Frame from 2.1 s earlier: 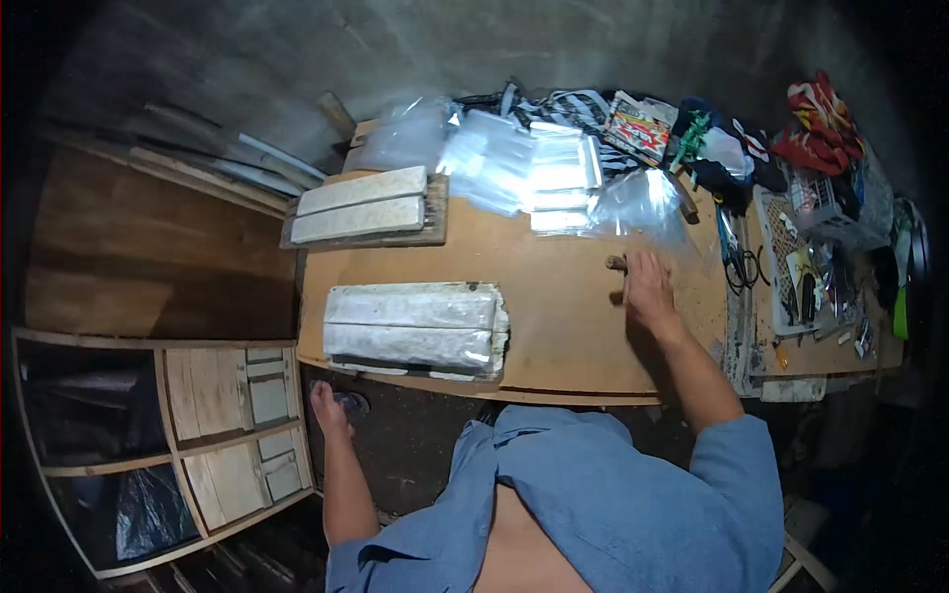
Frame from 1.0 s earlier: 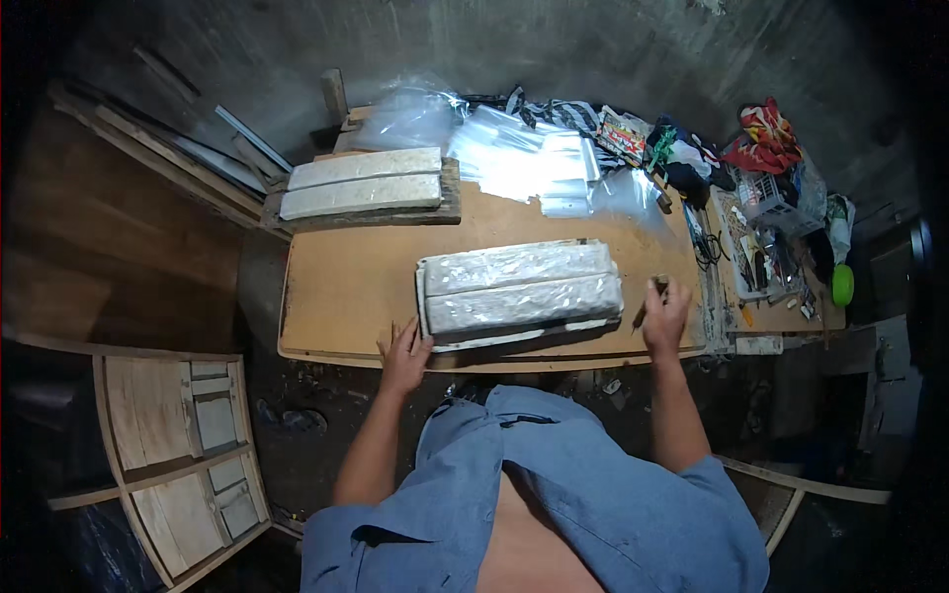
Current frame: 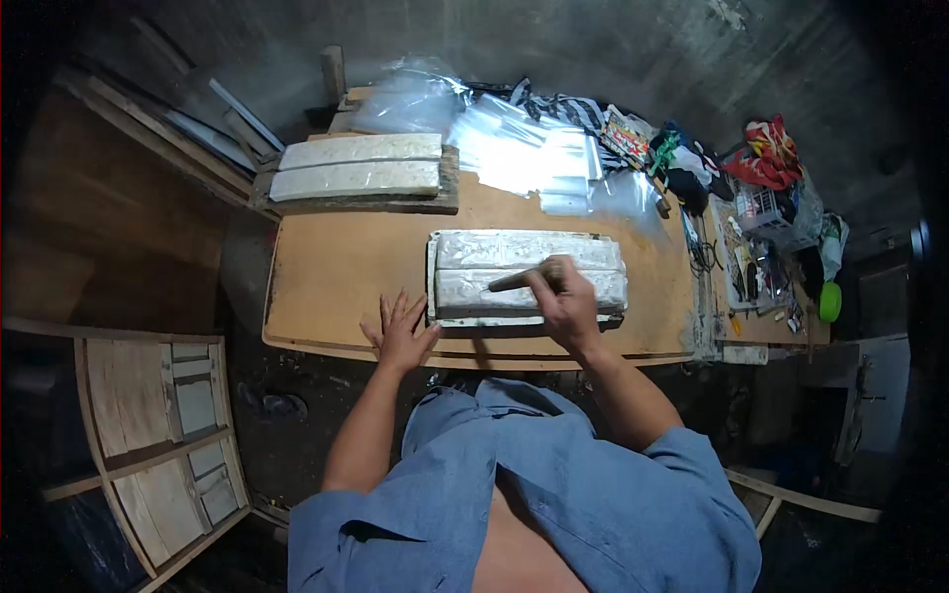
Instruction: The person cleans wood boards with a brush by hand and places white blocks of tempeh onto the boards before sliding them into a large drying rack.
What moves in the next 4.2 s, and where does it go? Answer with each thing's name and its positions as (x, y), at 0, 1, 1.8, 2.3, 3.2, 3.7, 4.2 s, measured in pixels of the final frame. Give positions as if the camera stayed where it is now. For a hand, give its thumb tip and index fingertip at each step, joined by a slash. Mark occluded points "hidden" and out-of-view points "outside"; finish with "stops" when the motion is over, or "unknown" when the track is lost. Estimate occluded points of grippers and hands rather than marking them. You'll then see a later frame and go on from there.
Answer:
wooden-handled piercing tool: (523, 279) (630, 282) (648, 257) (616, 243) (499, 239) (578, 226) (646, 252)
right hand: (533, 275)/(543, 269) (644, 281)/(646, 280) (674, 258)/(677, 258) (613, 247)/(620, 241) (509, 237)/(518, 223) (587, 226)/(591, 224) (664, 250)/(667, 251)

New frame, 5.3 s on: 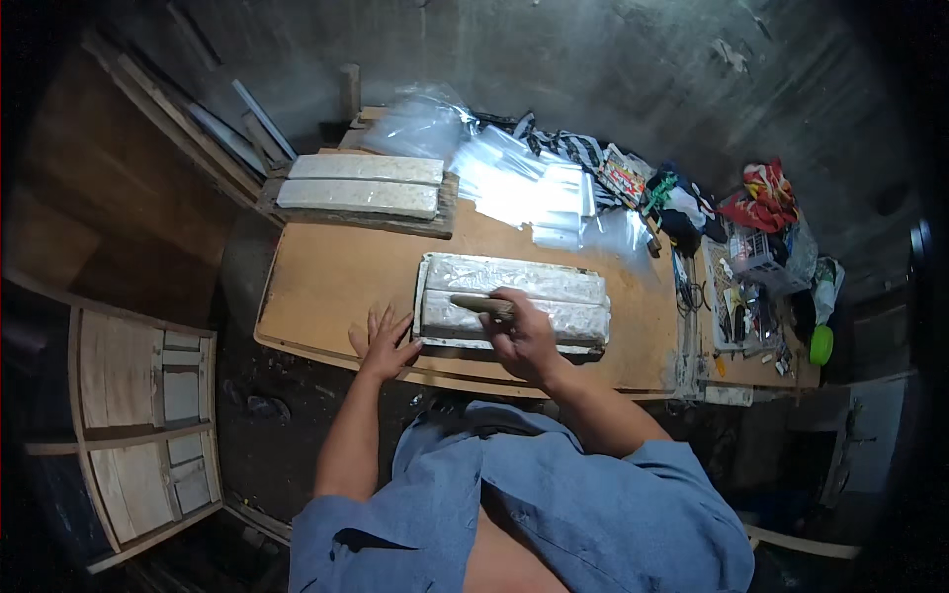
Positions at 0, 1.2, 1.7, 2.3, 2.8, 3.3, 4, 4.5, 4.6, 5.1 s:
wooden-handled piercing tool: (480, 304) (640, 297) stops
left hand: (420, 347)/(411, 315) (464, 349)/(459, 292) (448, 353)/(462, 314) (490, 356)/(496, 304) unknown
right hand: (483, 319)/(490, 299) (589, 325)/(602, 294) (568, 352)/(572, 327) (509, 361)/(508, 316) (546, 354)/(566, 309) (559, 354)/(581, 313) (534, 356)/(549, 313) (587, 342)/(608, 309) (593, 336)/(608, 308) (592, 322)/(604, 305)

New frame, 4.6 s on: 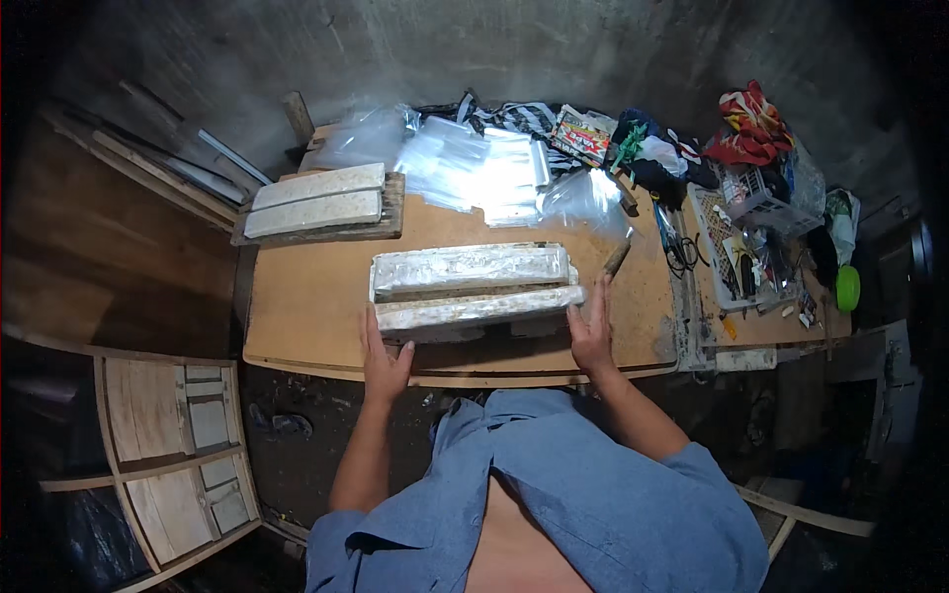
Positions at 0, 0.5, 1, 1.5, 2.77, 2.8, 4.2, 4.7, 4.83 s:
left hand: (412, 344)/(377, 305) (400, 327)/(366, 297) (465, 338)/(460, 293) (414, 335)/(392, 296) (413, 298)/(417, 268) (412, 297)/(416, 268) (416, 274)/(413, 253) (416, 305)/(414, 275) (423, 298)/(417, 260)
right hand: (561, 313)/(577, 280) (563, 299)/(577, 278) (490, 336)/(480, 290) (532, 318)/(541, 278) (537, 284)/(532, 253) (539, 282)/(534, 254) (536, 277)/(558, 233) (542, 292)/(550, 265) (527, 281)/(541, 248)

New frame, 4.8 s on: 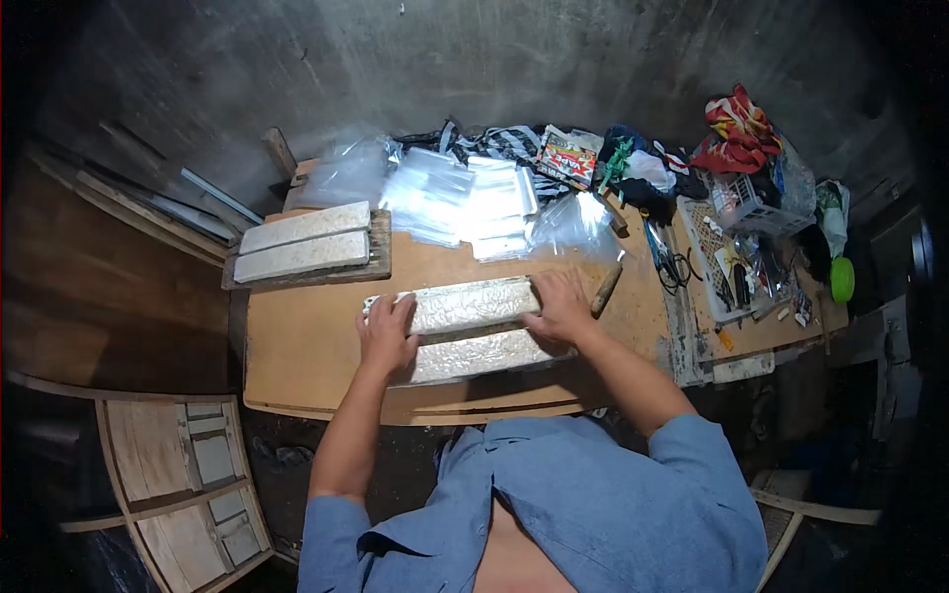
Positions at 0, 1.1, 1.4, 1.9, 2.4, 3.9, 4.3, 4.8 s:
wooden-handled piercing tool: (607, 288) (607, 288) (607, 288) (601, 283) (634, 276) (510, 351) (455, 359) (411, 355)
left hand: (418, 337)/(409, 300) (407, 374)/(396, 326) (405, 381)/(400, 342) (389, 336)/(370, 314) (381, 376)/(355, 354) (425, 405)/(390, 383) (425, 415)/(389, 394) (423, 431)/(385, 410)
right hand: (521, 314)/(534, 279) (543, 346)/(531, 303) (538, 359)/(524, 324) (587, 285)/(593, 269) (621, 291)/(632, 283) (522, 347)/(536, 330) (468, 352)/(479, 333) (428, 354)/(436, 335)

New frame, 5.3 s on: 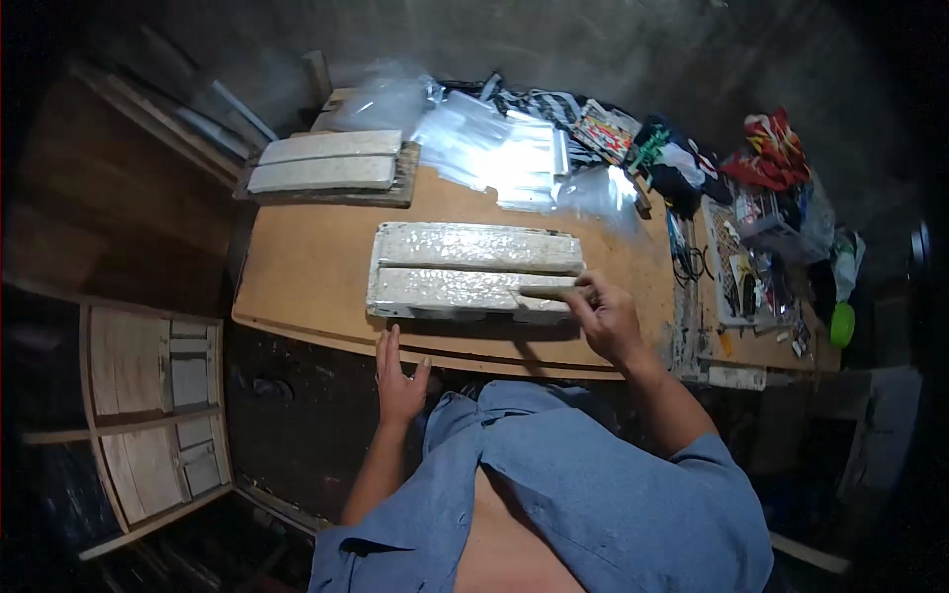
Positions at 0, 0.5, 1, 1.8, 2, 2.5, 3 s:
wooden-handled piercing tool: (556, 294) (632, 300) (591, 258) (457, 243) (432, 239) (459, 222) (560, 251)
left hand: (425, 360)/(396, 327) (432, 357)/(401, 321) (427, 374)/(403, 332) outside outside outside (386, 380)/(382, 350)
right hand: (576, 285)/(585, 280) (642, 302)/(651, 300) (607, 258)/(619, 252) (478, 235)/(490, 221) (460, 225)/(470, 214) (484, 222)/(497, 214) (583, 249)/(590, 243)

